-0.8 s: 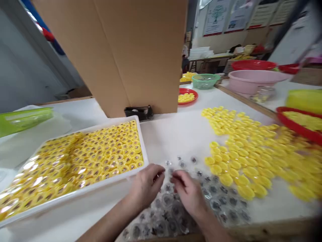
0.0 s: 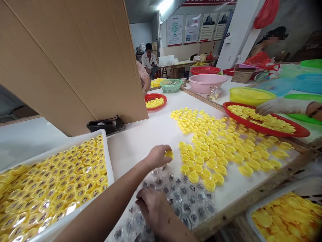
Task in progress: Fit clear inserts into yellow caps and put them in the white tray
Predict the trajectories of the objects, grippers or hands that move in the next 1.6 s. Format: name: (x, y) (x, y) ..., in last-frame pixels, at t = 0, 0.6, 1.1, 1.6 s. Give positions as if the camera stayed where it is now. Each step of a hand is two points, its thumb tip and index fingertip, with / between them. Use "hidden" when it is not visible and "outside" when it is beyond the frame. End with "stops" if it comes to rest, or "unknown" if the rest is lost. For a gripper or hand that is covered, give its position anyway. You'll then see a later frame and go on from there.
yellow plastic cap: (169, 155) (133, 191) (124, 190) (126, 194)
left hand: (170, 158)/(172, 153) (139, 196)/(135, 192) (126, 197)/(132, 185) (129, 193)/(135, 185)
right hand: (141, 202)/(136, 201) (143, 189)/(138, 183) (134, 193)/(127, 186) (136, 195)/(125, 190)

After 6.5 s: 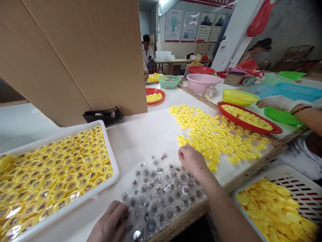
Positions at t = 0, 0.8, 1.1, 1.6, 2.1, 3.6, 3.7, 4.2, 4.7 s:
yellow plastic cap: hidden (180, 158) (147, 183) (128, 191) (129, 191) (129, 192) (130, 192) (129, 190) (130, 193)
clear printed insert: hidden hidden hidden hidden hidden hidden hidden (130, 186) (130, 194)
right hand: (181, 154)/(179, 157) (184, 158)/(179, 156) (152, 181)/(151, 177) (156, 175)/(150, 174) (147, 171)/(145, 174) (136, 192)/(130, 190) (138, 191)/(132, 190) (135, 184)/(128, 179) (134, 191)/(131, 195)

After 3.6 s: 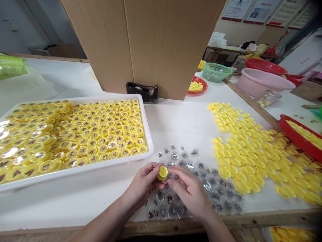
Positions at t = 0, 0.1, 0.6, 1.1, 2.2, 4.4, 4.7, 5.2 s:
yellow plastic cap: (163, 173) (163, 173) (164, 172) (164, 175) (164, 173) (58, 148) hidden hidden
clear printed insert: hidden hidden (167, 169) (166, 176) (168, 175) hidden hidden hidden
left hand: (162, 167)/(164, 168) (162, 167)/(165, 169) (161, 167)/(166, 164) (164, 172)/(166, 165) (165, 177)/(166, 165) (51, 154)/(65, 148) (52, 150)/(67, 146) (165, 183)/(175, 179)
right hand: (171, 177)/(165, 172) (173, 177)/(166, 173) (172, 170)/(165, 162) (171, 176)/(166, 177) (171, 176)/(165, 168) unknown

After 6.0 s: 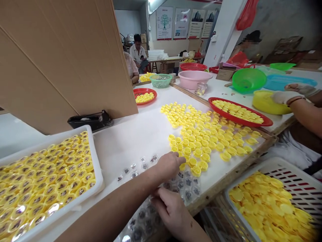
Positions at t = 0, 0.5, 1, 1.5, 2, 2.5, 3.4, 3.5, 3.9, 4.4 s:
yellow plastic cap: (182, 166) (171, 160) (136, 189) (127, 189) (122, 189) (125, 191) stops
left hand: (177, 168)/(182, 166) (169, 165)/(172, 158) (138, 197)/(139, 187) (128, 197)/(129, 188) (127, 195)/(126, 188) (128, 196)/(133, 186) (129, 201)/(134, 189) (129, 200)/(134, 186) (130, 199)/(134, 187) (125, 201)/(134, 186)
right hand: (156, 199)/(152, 203) (165, 183)/(163, 182) (140, 183)/(139, 184) (133, 179)/(130, 177) (127, 192)/(121, 184) (128, 192)/(125, 189) (128, 196)/(122, 191) (130, 195)/(123, 190) (131, 195)/(125, 189) (128, 195)/(120, 190)

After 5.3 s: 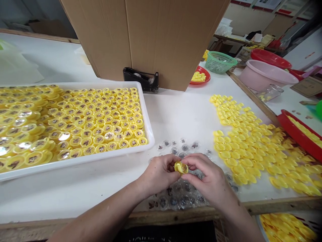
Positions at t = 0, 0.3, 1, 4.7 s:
left hand: (182, 174)/(185, 167) (184, 174)/(189, 167) (185, 173)/(181, 162) (150, 193)/(169, 183)
right hand: (187, 171)/(183, 165) (187, 172)/(185, 166) (185, 172)/(184, 160) (267, 196)/(258, 189)

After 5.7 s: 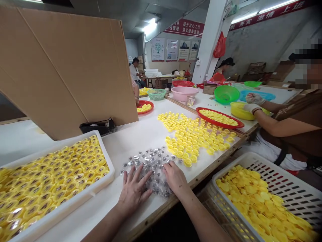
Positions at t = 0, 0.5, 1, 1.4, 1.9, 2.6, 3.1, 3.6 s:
yellow plastic cap: hidden (169, 138) (168, 137) (165, 140) (155, 149) (132, 170) (133, 169) (132, 171)
left hand: (149, 189)/(151, 173) (154, 146)/(159, 139) (168, 139)/(170, 137) (166, 141)/(166, 139) (156, 164)/(155, 159) (134, 169)/(137, 166) (131, 168)/(135, 164) (133, 169)/(137, 167)
right hand: (166, 169)/(163, 168) (169, 169)/(164, 162) unknown

